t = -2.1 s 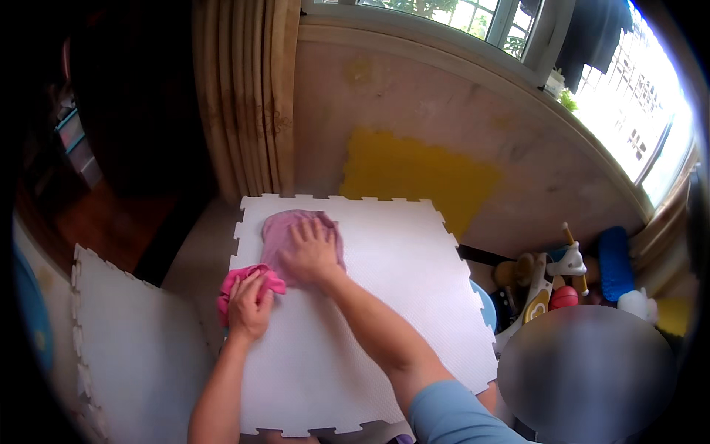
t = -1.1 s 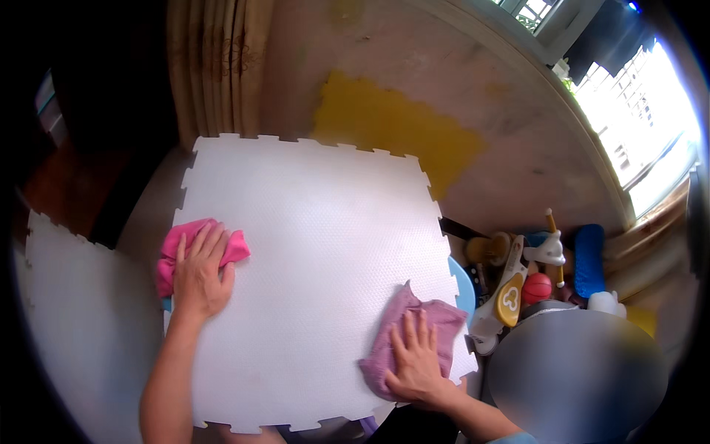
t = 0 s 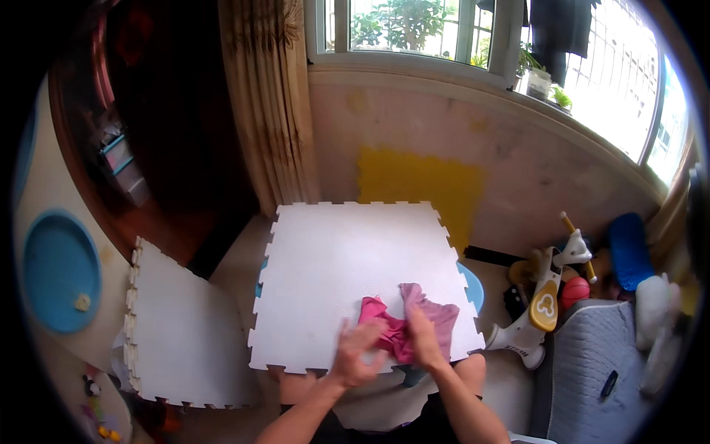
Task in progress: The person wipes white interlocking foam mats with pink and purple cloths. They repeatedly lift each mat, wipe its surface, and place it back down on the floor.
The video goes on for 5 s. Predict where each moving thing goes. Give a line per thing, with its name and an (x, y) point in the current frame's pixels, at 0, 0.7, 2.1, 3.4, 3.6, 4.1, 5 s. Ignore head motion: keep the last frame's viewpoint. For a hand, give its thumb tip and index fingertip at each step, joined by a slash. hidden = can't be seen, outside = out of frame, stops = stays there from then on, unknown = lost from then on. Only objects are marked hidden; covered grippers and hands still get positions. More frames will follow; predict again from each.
bright pink cloth: (385, 327) (404, 380) (414, 330) (411, 321) (414, 341) (392, 394) (358, 379)
purple cloth: (430, 322) (384, 365) (411, 350) (424, 323) (416, 331) (388, 422) (431, 369)
white foam mat: (357, 277) (246, 262) (175, 329) stops
white foam mat with yellow back: (422, 191) (422, 191) (422, 191) (417, 208) (406, 198) (362, 285) (362, 287)
left hand: (371, 350)/(371, 324) (116, 274)/(113, 268) (204, 298)/(195, 276) (390, 178)/(389, 172) (368, 172)/(369, 170) (328, 373)/(329, 359) (334, 343)/(356, 343)
right hand: (398, 329)/(400, 313) (408, 390)/(399, 371) (420, 333)/(415, 321) (429, 346)/(422, 333) (415, 354)/(411, 339) (407, 388)/(381, 383) (376, 371)/(362, 362)

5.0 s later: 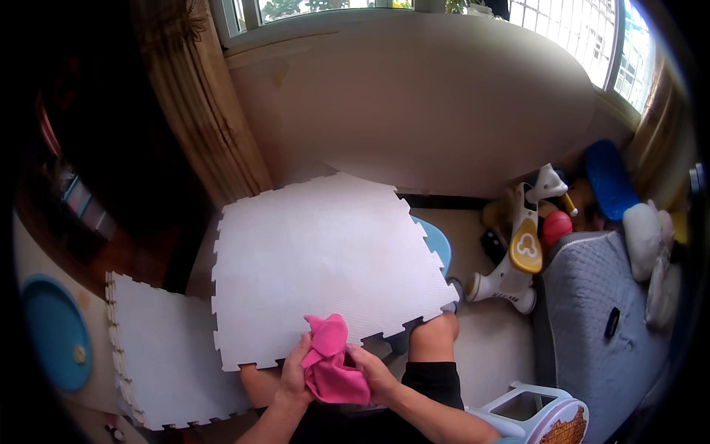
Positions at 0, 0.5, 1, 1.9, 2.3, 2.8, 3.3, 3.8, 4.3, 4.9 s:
bright pink cloth: (332, 364) (222, 259) (283, 288) (266, 267) (269, 264) (274, 261) (273, 264) (270, 276) stops
purple cloth: (403, 343) (420, 305) (370, 292) (418, 261) (377, 216) (404, 215) (406, 241) (402, 289) (391, 290) (416, 296)
left hand: (297, 332)/(321, 327) (261, 294)/(246, 255) (303, 302)/(290, 282) (280, 278)/(268, 258) (281, 278)/(269, 257) (283, 278)/(270, 258) (284, 276)/(275, 256) (280, 275)/(261, 256) stops
right hand: (349, 353)/(334, 344) (446, 290)/(417, 273) (358, 296)/(361, 276) (393, 269)/(401, 244) (368, 225)/(372, 204) (383, 215)/(396, 196) (382, 238)/(394, 215) (382, 296)/(386, 268) (374, 296)/(381, 266) (395, 312)/(399, 280)

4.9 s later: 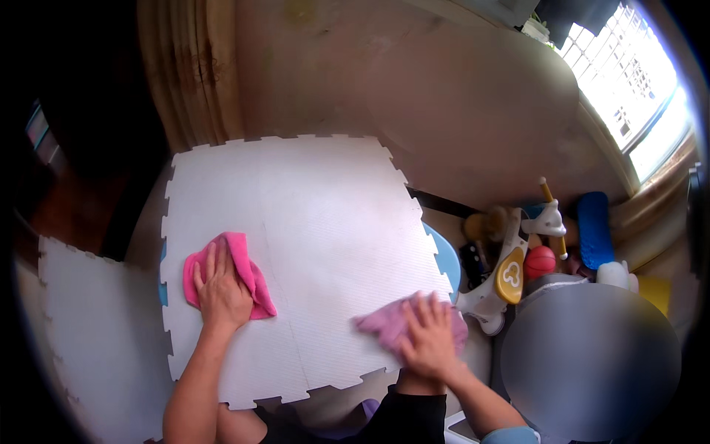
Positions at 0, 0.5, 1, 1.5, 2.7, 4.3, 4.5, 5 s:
bright pink cloth: (229, 276) (230, 269) (220, 334) (214, 230) (211, 233) (208, 228) (194, 241) (194, 241)
purple cloth: (415, 326) (389, 275) (406, 276) (328, 293) (318, 280) (316, 223) (256, 266) (393, 327)
left hand: (243, 274)/(227, 243) (259, 264)/(230, 231) (242, 331)/(222, 307) (214, 239)/(211, 214) (206, 230)/(210, 215) (202, 234)/(207, 218) (196, 239)/(202, 223) (195, 250)/(187, 233)
right hand: (388, 340)/(397, 303) (370, 291)/(375, 257) (386, 282)/(396, 251) (296, 298)/(303, 258) (281, 276)/(302, 249) (305, 218)/(323, 196) (222, 275)/(229, 235) (373, 335)/(374, 314)

